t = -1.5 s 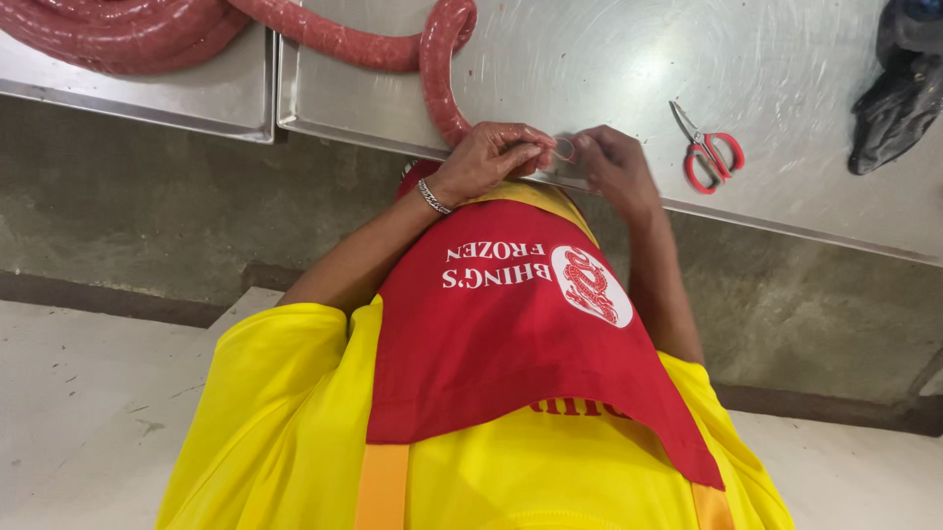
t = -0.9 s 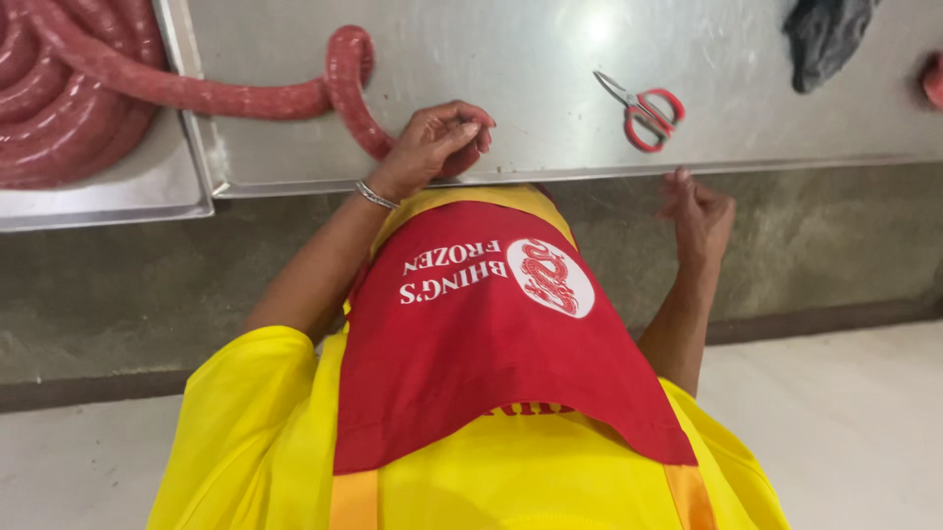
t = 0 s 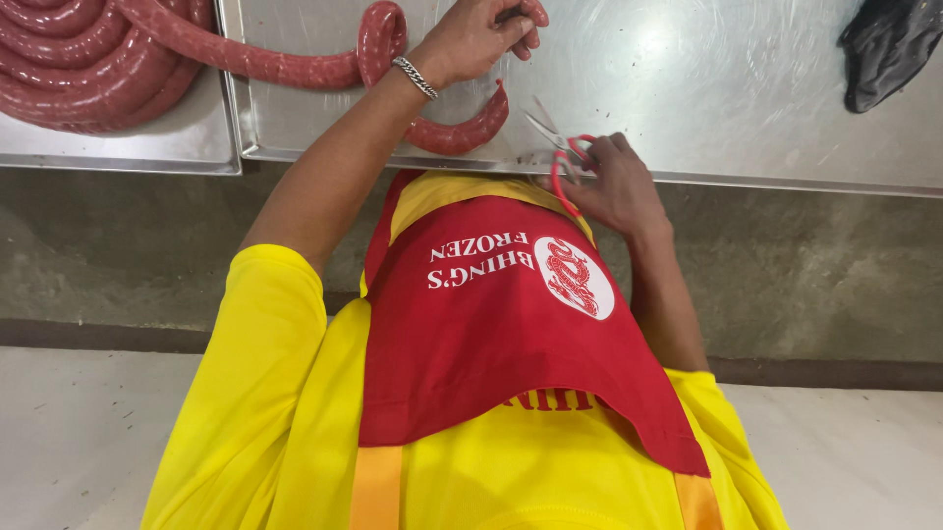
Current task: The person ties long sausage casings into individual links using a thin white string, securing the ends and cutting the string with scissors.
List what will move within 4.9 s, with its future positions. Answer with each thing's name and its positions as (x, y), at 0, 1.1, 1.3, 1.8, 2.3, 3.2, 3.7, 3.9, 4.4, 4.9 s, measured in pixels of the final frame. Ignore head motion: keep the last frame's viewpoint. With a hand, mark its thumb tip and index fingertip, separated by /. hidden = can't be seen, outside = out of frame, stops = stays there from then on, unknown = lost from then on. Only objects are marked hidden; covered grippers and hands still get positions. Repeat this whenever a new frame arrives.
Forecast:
red-handled scissors: (566, 150) (538, 111) (545, 115) (548, 118) (778, 112) (702, 129) stops
thin white string: hidden hidden hidden hidden (649, 117) (603, 131) (575, 139) (567, 127) (579, 118) (584, 120)
left hand: (529, 19)/(537, 26) (535, 40)/(537, 41) (533, 35)/(536, 37) (545, 53)/(554, 52) (533, 100)/(549, 96) (579, 102)/(589, 124) (575, 129)/(586, 126) (562, 117)/(567, 127) (539, 116)/(538, 127) (532, 150)/(530, 146)
right hand: (556, 179)/(588, 164) (531, 134)/(570, 133) (538, 138)/(571, 144) (538, 143)/(579, 144) (754, 134)/(770, 138) (605, 99)/(585, 76) (560, 147)/(559, 116) (566, 132)/(571, 133) (632, 141)/(629, 122) (639, 57)/outside

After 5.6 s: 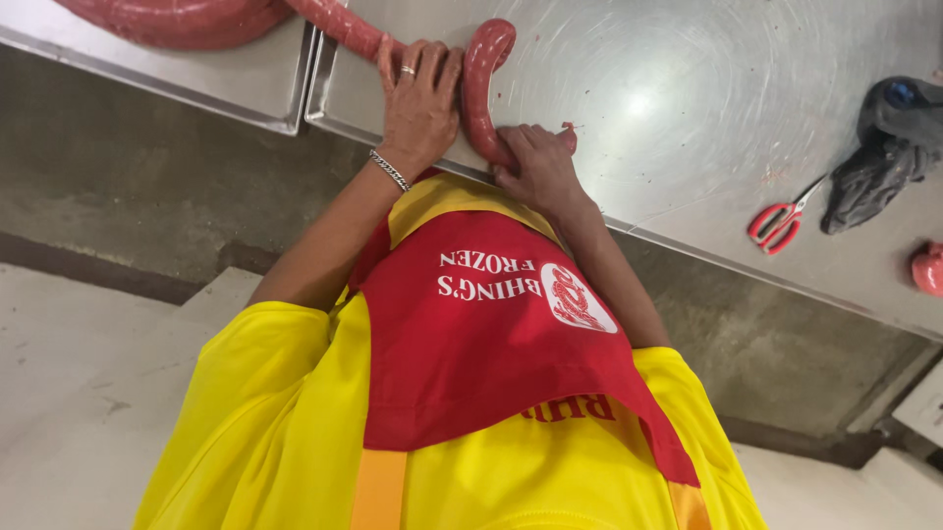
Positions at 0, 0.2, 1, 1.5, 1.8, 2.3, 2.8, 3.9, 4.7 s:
long red sausage: (398, 59) (418, 79) (462, 160) (474, 169) (471, 165) (445, 154) (447, 143) (393, 136) (394, 116)
left hand: (451, 96)/(456, 50) (483, 115)/(484, 82) (457, 177)/(476, 155) (479, 189)/(447, 151) (464, 176)/(462, 158) (509, 193)/(486, 162) (519, 174)/(529, 111) (512, 63)/(525, 99) (566, 3)/(583, 42)
right hand: (496, 173)/(498, 129) (583, 170)/(567, 159) (558, 175)/(580, 170) (524, 177)/(563, 151) (685, 125)/(725, 113) (759, 166)/(763, 164) (751, 212)/(766, 212) (606, 34)/(608, 24) (497, 143)/(499, 107)

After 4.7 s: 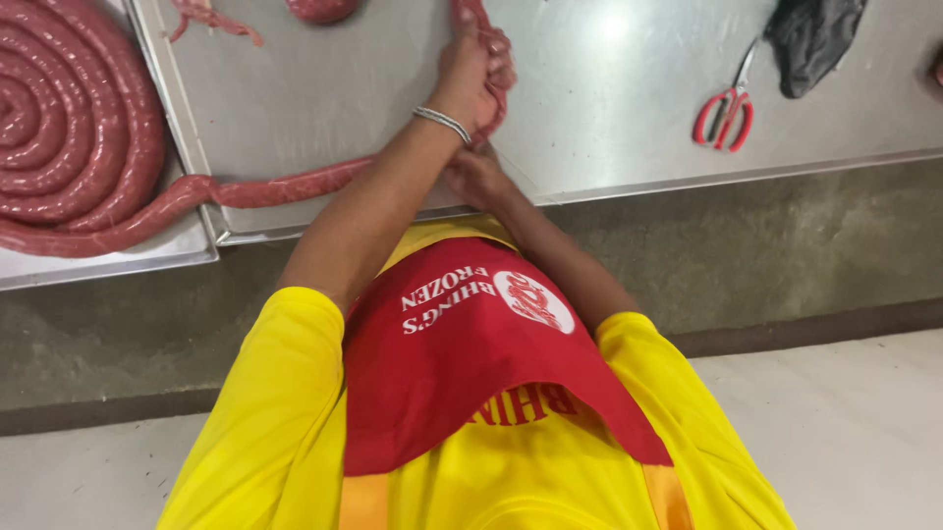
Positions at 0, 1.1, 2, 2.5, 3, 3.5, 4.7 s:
long red sausage: (339, 178) (326, 187) (327, 180) (325, 183) (330, 194) stops
thin white string: hidden hidden (424, 63) (427, 92) (519, 150) (491, 162) (593, 179)
left hand: (466, 9)/(496, 35) (416, 14)/(446, 43) (397, 38)/(438, 71) (411, 57)/(437, 90) (427, 84)/(439, 118) (401, 79)/(414, 115) (405, 79)/(420, 115)
right hand: (455, 159)/(447, 126) (448, 144)/(451, 143) (466, 135)/(469, 120) (485, 143)/(493, 135) (569, 183)/(566, 179) (667, 144)/(654, 156) (709, 171)/(750, 154)

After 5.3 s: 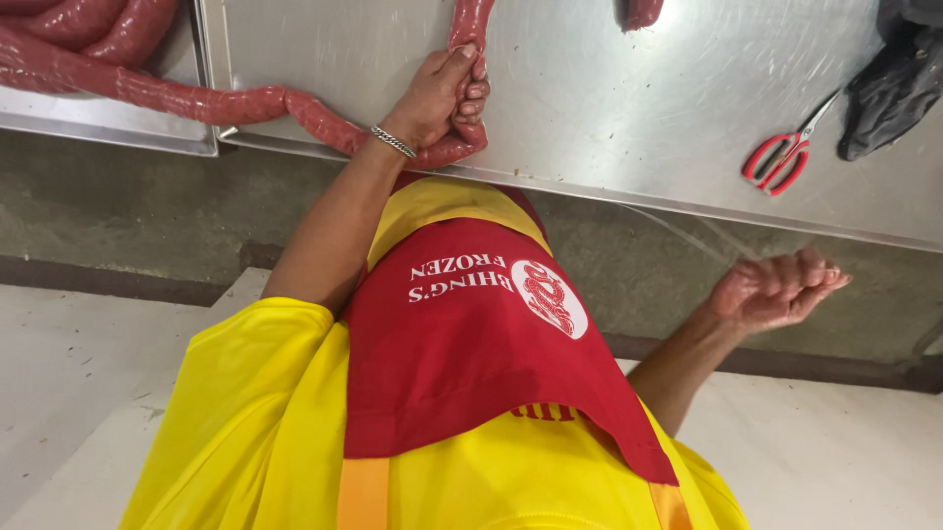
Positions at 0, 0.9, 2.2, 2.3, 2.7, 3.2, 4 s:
long red sausage: (336, 131) (351, 136) (336, 105) (339, 142) (354, 134) (341, 136) (330, 133)
thin white string: (648, 218) (564, 148) (644, 230) (635, 237) (555, 124) (578, 182) (608, 255)
left hand: (473, 45)/(474, 76) (489, 66)/(496, 91) (486, 77)/(483, 101) (488, 83)/(490, 109) (495, 87)/(499, 109) (525, 60)/(532, 81) (505, 85)/(508, 74)
right hand: (812, 259)/(798, 261) (642, 152)/(676, 115) (664, 288)/(658, 294) (730, 273)/(714, 270) (557, 11)/outside (543, 212)/(526, 185) (655, 310)/(657, 315)

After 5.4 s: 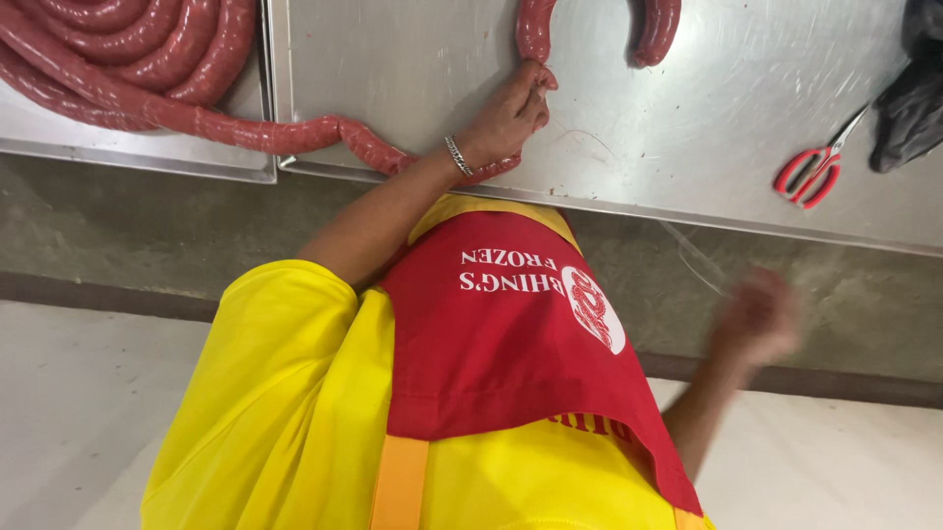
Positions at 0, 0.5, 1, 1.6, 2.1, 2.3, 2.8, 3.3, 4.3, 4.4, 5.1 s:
red-handled scissors: (818, 163) (818, 163) (818, 163) (818, 163) (818, 163) (818, 163) (635, 178) (618, 159) (771, 150) stops
long red sausage: (377, 152) (386, 155) (374, 157) (343, 153) (346, 172) (372, 156) (398, 150) stops
thin white string: (670, 236) (693, 245) (719, 256) (702, 275) (703, 251) hidden hidden hidden hidden hidden hidden
left hand: (543, 89)/(546, 90) (547, 93)/(554, 96) (530, 86)/(536, 91) (517, 77)/(522, 68) (507, 89)/(521, 95) (509, 99)/(519, 110) (517, 108)/(523, 122) (529, 114)/(533, 128) (545, 139)/(556, 149) (540, 134)/(547, 135) (552, 161)/(558, 161)
right hand: (789, 293)/(784, 284) (549, 179)/(575, 143) (695, 275)/(680, 272) (692, 290)/(681, 295) (733, 282)/(740, 285) (779, 180)/(799, 179) (607, 182)/(644, 173) (608, 168)/(631, 165) (593, 119)/(566, 101) (558, 165)/(544, 126) (616, 153)/(623, 104)

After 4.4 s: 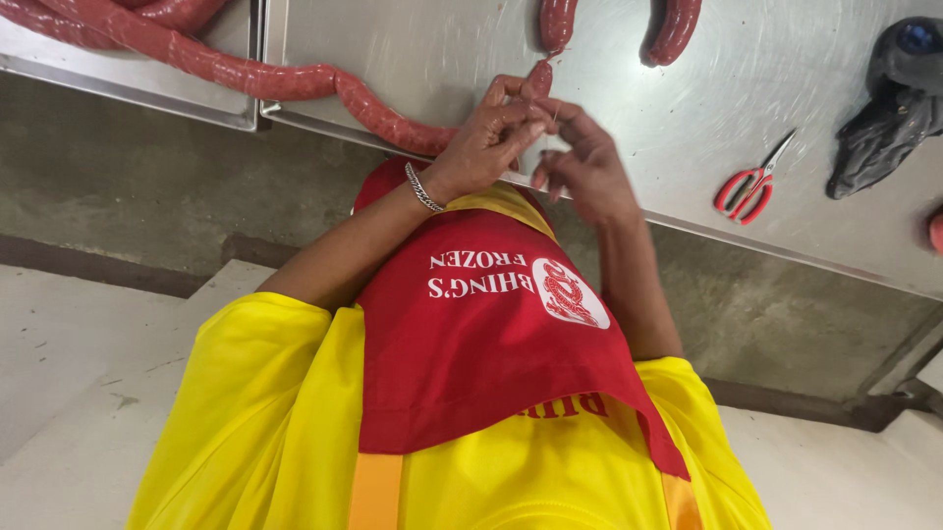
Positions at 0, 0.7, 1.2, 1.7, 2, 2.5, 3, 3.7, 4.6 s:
long red sausage: (380, 119) (380, 119) (428, 131) (459, 126) (432, 122) (436, 117) (437, 119) (429, 109) (465, 138)
thin white string: hidden hidden hidden hidden (666, 170) (690, 167) (698, 154) (720, 117) (720, 117)
left hand: (542, 124)/(548, 126) (548, 154)/(553, 155) (448, 174)/(434, 109) (490, 150)/(464, 120) (526, 136)/(531, 118) (553, 118)/(545, 100) (561, 103)/(544, 105) (575, 9)/(568, 59) (560, 9)/(536, 23)
right hand: (553, 159)/(544, 116) (614, 155)/(626, 106) (665, 112)/(735, 79) (764, 65)/(803, 14) (744, 88)/(795, 11) (732, 63)/(738, 39) (674, 35)/(671, 11) (527, 157)/(537, 111) (542, 123)/(579, 90)

